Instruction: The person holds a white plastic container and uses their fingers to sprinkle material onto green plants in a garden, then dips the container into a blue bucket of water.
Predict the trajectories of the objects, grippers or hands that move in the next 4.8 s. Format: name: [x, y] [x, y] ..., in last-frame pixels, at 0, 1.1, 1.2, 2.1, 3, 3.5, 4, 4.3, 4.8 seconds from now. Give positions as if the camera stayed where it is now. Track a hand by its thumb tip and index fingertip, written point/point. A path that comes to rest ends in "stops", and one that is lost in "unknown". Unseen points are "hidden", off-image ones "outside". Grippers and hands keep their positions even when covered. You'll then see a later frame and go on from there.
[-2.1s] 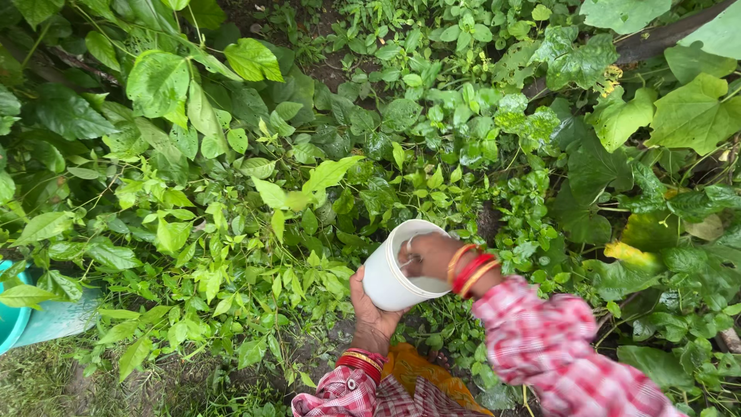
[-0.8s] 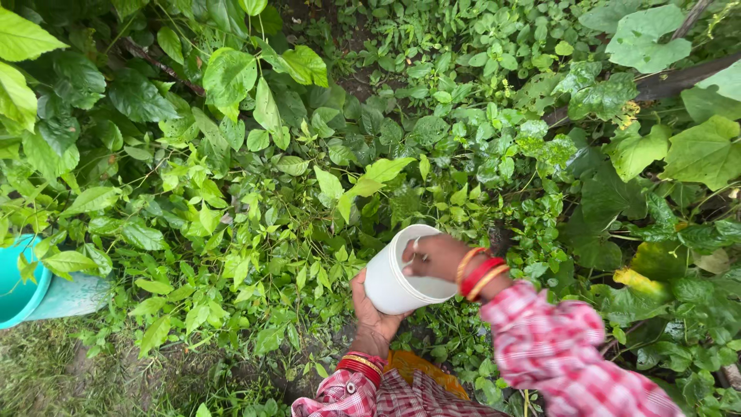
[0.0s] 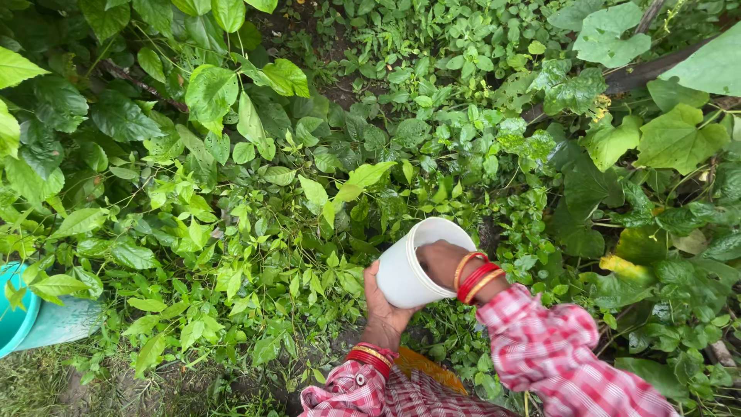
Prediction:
white plastic container: [417, 265] [401, 254] [401, 257] [385, 252] [326, 289] [307, 291] [299, 286] [308, 286] [299, 294]
left hand: [374, 262]/[402, 254] [352, 260]/[381, 246] [353, 262]/[382, 248] [341, 259]/[369, 246] [280, 312]/[307, 283] [264, 313]/[290, 279] [254, 312]/[280, 280] [265, 305]/[294, 274] [252, 320]/[277, 289]
right hand: [421, 269]/[419, 264] [456, 172]/[448, 159] [438, 193]/[425, 200] [394, 259]/[389, 255] [320, 265]/[326, 271] [307, 292]/[301, 287] [292, 211]/[285, 199] [314, 289]/[306, 288] [299, 272]/[297, 265]

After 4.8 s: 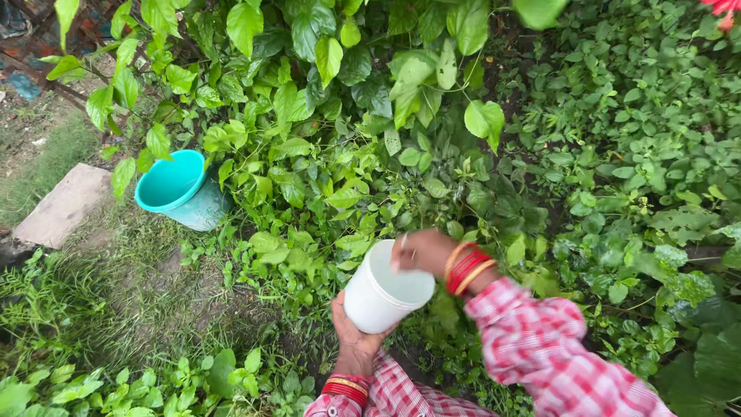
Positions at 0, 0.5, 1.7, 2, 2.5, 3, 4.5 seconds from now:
white plastic container: [386, 287] [370, 292] [380, 278] [389, 269] [415, 261] [432, 258] [533, 269]
left hand: [341, 289]/[369, 275] [325, 298]/[352, 279] [338, 280]/[366, 267] [342, 270]/[369, 259] [365, 259]/[395, 248] [387, 249]/[424, 240] [490, 242]/[528, 251]
right hand: [397, 268]/[397, 261] [397, 208]/[391, 195] [384, 282]/[382, 280] [429, 206]/[429, 203] [430, 222]/[427, 225] [429, 262]/[431, 257] [542, 272]/[532, 260]

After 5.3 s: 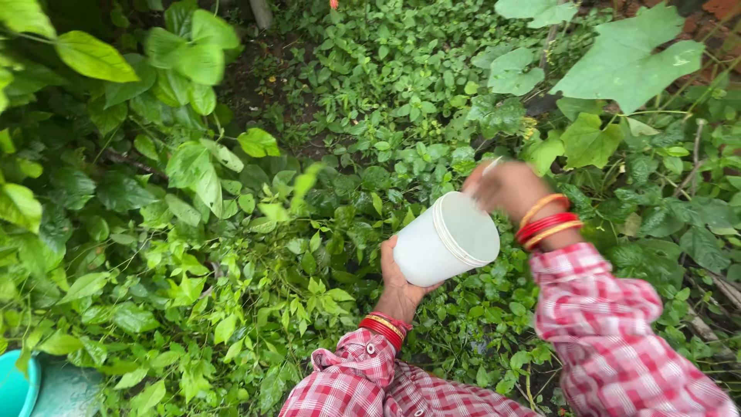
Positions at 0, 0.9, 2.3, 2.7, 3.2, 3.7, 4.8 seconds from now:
white plastic container: [441, 241] [475, 229] [536, 228] [536, 225] [543, 225] [520, 214] [446, 224]
left hand: [393, 235]/[423, 230] [425, 213]/[460, 208] [478, 205]/[514, 210] [478, 202]/[509, 209] [490, 197]/[531, 209] [463, 197]/[497, 200] [392, 221]/[421, 216]
right hand: [479, 191]/[474, 190] [538, 194]/[532, 190] [568, 234]/[560, 219] [646, 197]/[647, 192] [546, 229]/[537, 222] [537, 213]/[524, 206] [520, 151]/[524, 151]

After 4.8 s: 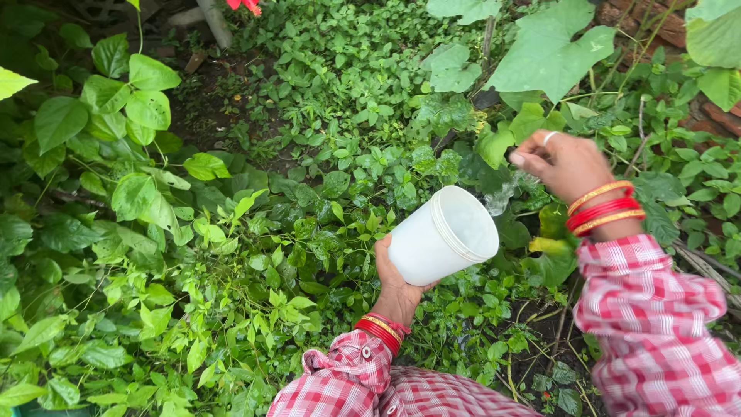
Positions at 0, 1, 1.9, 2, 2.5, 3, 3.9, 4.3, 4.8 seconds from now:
white plastic container: [440, 236] [429, 244] [395, 246] [391, 243] [397, 232] [391, 231] [378, 227] [368, 233] [395, 229]
left hand: [386, 235]/[415, 229] [384, 243]/[413, 234] [350, 247]/[376, 237] [345, 249]/[374, 238] [358, 231]/[385, 219] [348, 227]/[375, 215] [333, 225]/[362, 215] [320, 237]/[349, 223] [344, 231]/[372, 225]
right hand: [509, 163]/[512, 163] [433, 256]/[424, 249] [431, 190]/[428, 191] [449, 170]/[448, 169] [404, 233]/[393, 227] [406, 228]/[402, 226] [377, 220]/[373, 222] [396, 215]/[393, 215] [459, 193]/[456, 191]

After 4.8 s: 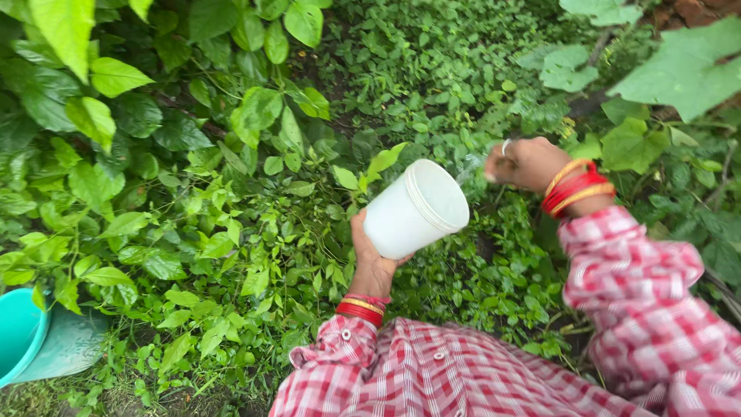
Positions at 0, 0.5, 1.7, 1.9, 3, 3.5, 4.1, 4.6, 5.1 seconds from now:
white plastic container: [413, 210] [452, 202] [491, 198] [499, 196] [496, 156] [478, 161] [469, 169] [447, 178] [440, 176]
left hand: [361, 210]/[388, 204] [404, 194]/[431, 191] [434, 177]/[465, 181] [445, 176]/[478, 180] [435, 142]/[467, 145] [418, 154]/[448, 151] [409, 164]/[440, 160] [397, 175]/[427, 171] [386, 175]/[416, 168]
right hand: [485, 174]/[482, 172] [458, 215]/[446, 208] [514, 197]/[505, 185] [505, 197]/[491, 191] [546, 155]/[539, 149] [558, 74]/[560, 66] [532, 80]/[531, 79] [452, 162]/[449, 164] [447, 175]/[437, 175]

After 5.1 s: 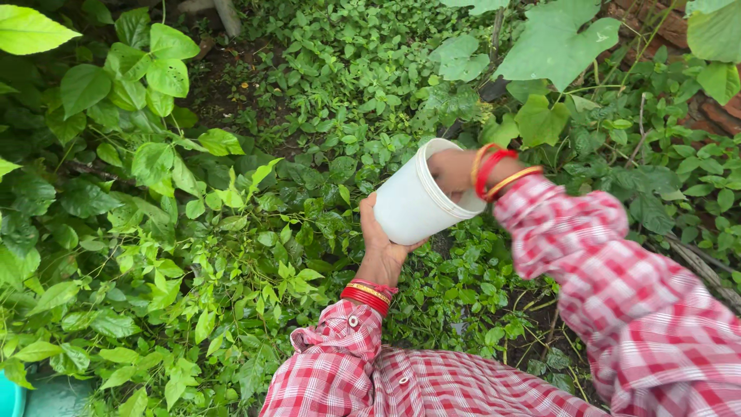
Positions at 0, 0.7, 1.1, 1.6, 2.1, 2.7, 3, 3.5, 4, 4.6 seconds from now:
white plastic container: [424, 193] [412, 184] [395, 185] [394, 178] [381, 184] [369, 179] [354, 183] [329, 188] [289, 205] [280, 193]
left hand: [371, 193]/[401, 186] [365, 185]/[394, 179] [343, 189]/[371, 179] [339, 176]/[371, 166] [333, 186]/[359, 177] [312, 184]/[341, 170] [297, 194]/[326, 176] [276, 200]/[301, 186] [223, 228]/[249, 207] [214, 218]/[241, 198]
right hand: [431, 192]/[422, 192] [413, 189]/[413, 191] [459, 112]/[458, 110] [401, 167]/[401, 175] [393, 190]/[376, 182] [374, 174]/[373, 174] [360, 175]/[361, 178] [341, 197]/[326, 193] [307, 162]/[306, 162] [315, 147]/[316, 148]

